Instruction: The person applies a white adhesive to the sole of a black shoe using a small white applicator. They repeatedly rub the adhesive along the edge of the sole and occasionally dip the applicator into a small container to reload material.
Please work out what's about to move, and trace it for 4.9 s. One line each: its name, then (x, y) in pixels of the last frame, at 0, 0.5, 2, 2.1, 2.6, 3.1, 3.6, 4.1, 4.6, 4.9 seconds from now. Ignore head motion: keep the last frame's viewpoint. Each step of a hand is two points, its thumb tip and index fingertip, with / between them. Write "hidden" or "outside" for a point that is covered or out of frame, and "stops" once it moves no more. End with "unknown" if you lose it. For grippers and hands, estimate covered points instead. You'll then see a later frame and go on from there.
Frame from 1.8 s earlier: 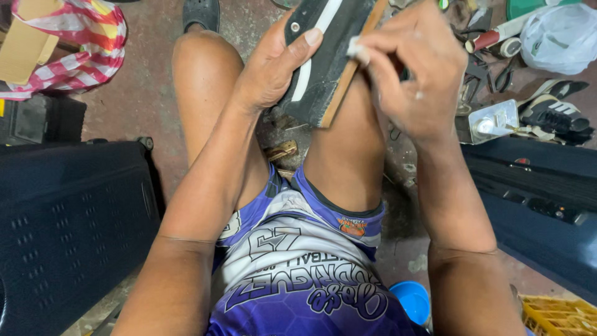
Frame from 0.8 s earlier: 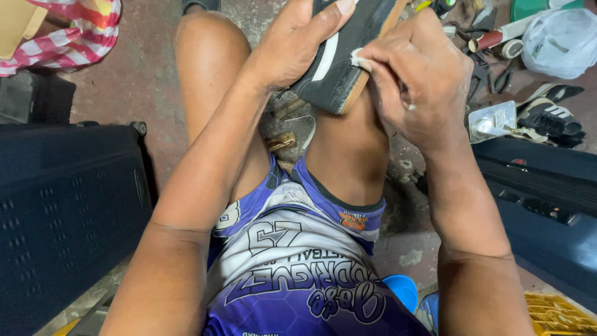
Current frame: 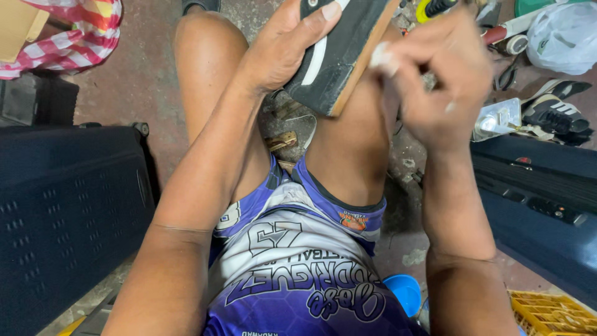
black sneaker with white stripe and tan sole: (341, 42) (342, 44) (348, 45) (345, 42) (342, 30) (339, 24) (321, 32) (325, 37) outside outside
small white applicator wad: (381, 56) (355, 52) hidden (386, 13) (359, 64) (371, 44) (326, 66) (367, 47) outside outside
left hand: (332, 11)/(345, 4) (336, 12)/(346, 12) (336, 13)/(347, 20) (334, 8)/(350, 7) (321, 70)/(334, 27) (332, 58)/(346, 17) (298, 37)/(322, 12) (297, 48)/(338, 12) unknown
right hand: (386, 62)/(386, 59) (369, 53)/(365, 51) (422, 4)/(431, 7) (402, 23)/(404, 21) (363, 64)/(368, 63) (374, 37)/(377, 37) (332, 65)/(335, 64) (365, 60)/(373, 59) outside outside

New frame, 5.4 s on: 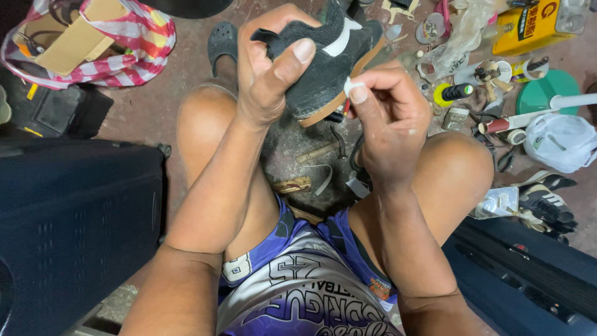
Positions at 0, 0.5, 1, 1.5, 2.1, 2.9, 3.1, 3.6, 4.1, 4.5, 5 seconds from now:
black sneaker with white stripe and tan sole: (331, 61) (338, 71) (325, 67) (327, 66) (339, 67) (340, 78) (338, 78) (335, 71) (337, 78) (339, 83) (337, 85)
small white applicator wad: (352, 87) (362, 72) (331, 89) (383, 66) (403, 63) (353, 83) (356, 82) (340, 84) (387, 66) (391, 66) (365, 75)
left hand: (304, 49)/(319, 39) (329, 49)/(332, 39) (337, 34)/(326, 33) (327, 30)/(322, 26) (300, 41)/(306, 29) (304, 58)/(315, 39) (322, 51)/(320, 39) (342, 38)/(328, 24) unknown
right hand: (353, 85)/(354, 88) (369, 72)/(369, 78) (346, 82)/(349, 81) (375, 72)/(380, 71) (399, 67)/(399, 66) (357, 84)/(357, 85) (359, 85)/(360, 87) (350, 83)/(352, 84) (378, 84)/(386, 79) (404, 72)/(403, 67) (373, 67)/(376, 73)

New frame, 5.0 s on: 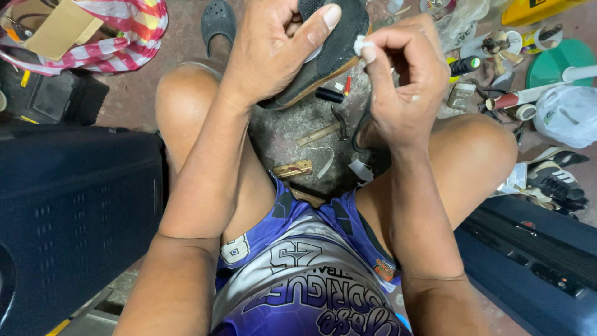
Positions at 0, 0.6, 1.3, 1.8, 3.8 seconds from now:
black sneaker with white stripe and tan sole: (326, 49) (335, 49) (315, 67) (315, 75) (392, 53)
small white applicator wad: (361, 45) (357, 51) (559, 81) (487, 117) (426, 71)
left hand: (333, 14)/(321, 28) (331, 23)/(315, 33) (302, 39)/(308, 57) (305, 56)/(298, 71) unknown
right hand: (370, 35)/(373, 42) (362, 54)/(362, 52) (562, 98)/(554, 100) (492, 125)/(487, 127) (432, 72)/(428, 73)

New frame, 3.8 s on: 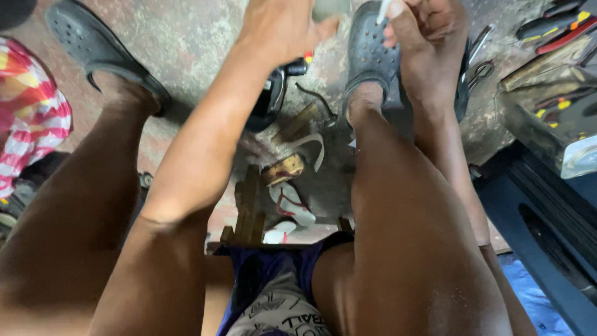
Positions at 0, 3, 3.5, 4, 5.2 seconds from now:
black sneaker with white stripe and tan sole: (271, 93) (271, 93) (228, 104) outside hidden
small white applicator wad: (384, 9) (378, 12) (438, 115) hidden hidden
right hand: (396, 8)/(391, 12) (396, 8)/(391, 5) (443, 116)/(442, 114) unknown

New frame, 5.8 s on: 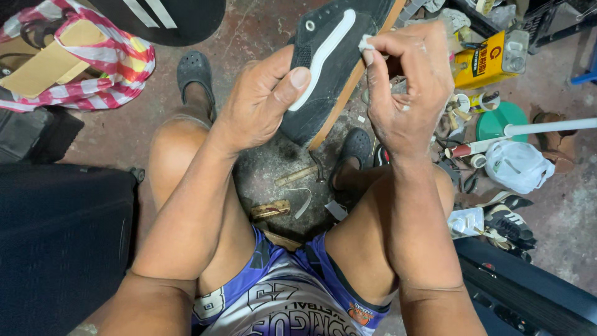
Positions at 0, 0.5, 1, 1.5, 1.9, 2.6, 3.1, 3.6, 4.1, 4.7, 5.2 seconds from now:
black sneaker with white stripe and tan sole: (338, 61) (328, 57) (319, 49) (309, 55) (302, 56) (315, 57) (323, 62) (307, 58) (296, 66) (289, 67) (287, 64)
small white applicator wad: (366, 44) (343, 63) (331, 65) (313, 92) (302, 86) (365, 64) (358, 47) (313, 91) (304, 77) (304, 93) (305, 88)
left hand: (302, 74)/(323, 63) (298, 68)/(317, 58) (297, 55)/(304, 61) (297, 37)/(297, 48) (292, 41)/(288, 50) (273, 60)/(300, 52) (288, 64)/(307, 68) (286, 46)/(296, 60) (290, 43)/(288, 61) (280, 44)/(278, 57) (272, 34)/(270, 49)
right hand: (368, 50)/(370, 48) (351, 68)/(353, 61) (336, 71)/(340, 71) (313, 87)/(318, 87) (308, 94)/(309, 92) (373, 64)/(380, 64) (356, 56)/(360, 55) (314, 87)/(318, 88) (305, 91)/(307, 91) (309, 94)/(311, 93) (310, 94)/(312, 90)

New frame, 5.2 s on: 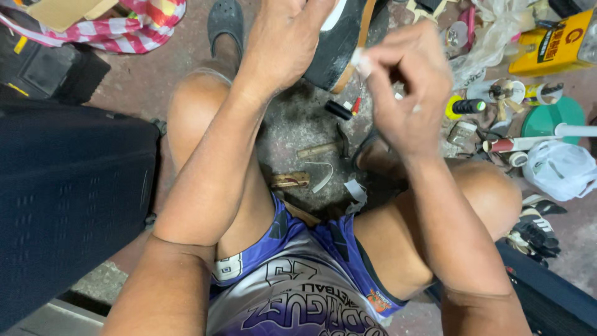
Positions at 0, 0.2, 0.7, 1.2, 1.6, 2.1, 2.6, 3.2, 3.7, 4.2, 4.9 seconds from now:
black sneaker with white stripe and tan sole: (341, 28) (339, 29) (361, 17) (353, 40) (342, 39) (345, 39) (338, 35) (346, 41) (354, 44) (341, 54) (361, 30)
small white applicator wad: (359, 59) (390, 50) (426, 40) (387, 35) (361, 60) (364, 52) (369, 44) (383, 40) (402, 42) (367, 65) (424, 41)
left hand: outside/(322, 7) outside/(331, 0) (361, 23)/(361, 8) (357, 23)/(350, 20) (359, 17)/(342, 17) (352, 6)/outside (340, 1)/outside (310, 38)/(304, 44) (323, 47)/(320, 44) (345, 33)/(339, 23) (349, 22)/(337, 20)
right hand: (363, 67)/(367, 63) (392, 55)/(393, 52) (433, 49)/(429, 40) (390, 39)/(391, 38) (372, 58)/(377, 59) (362, 64)/(365, 58) (373, 55)/(376, 55) (390, 43)/(389, 43) (397, 50)/(398, 47) (370, 70)/(377, 67) (432, 54)/(425, 49)

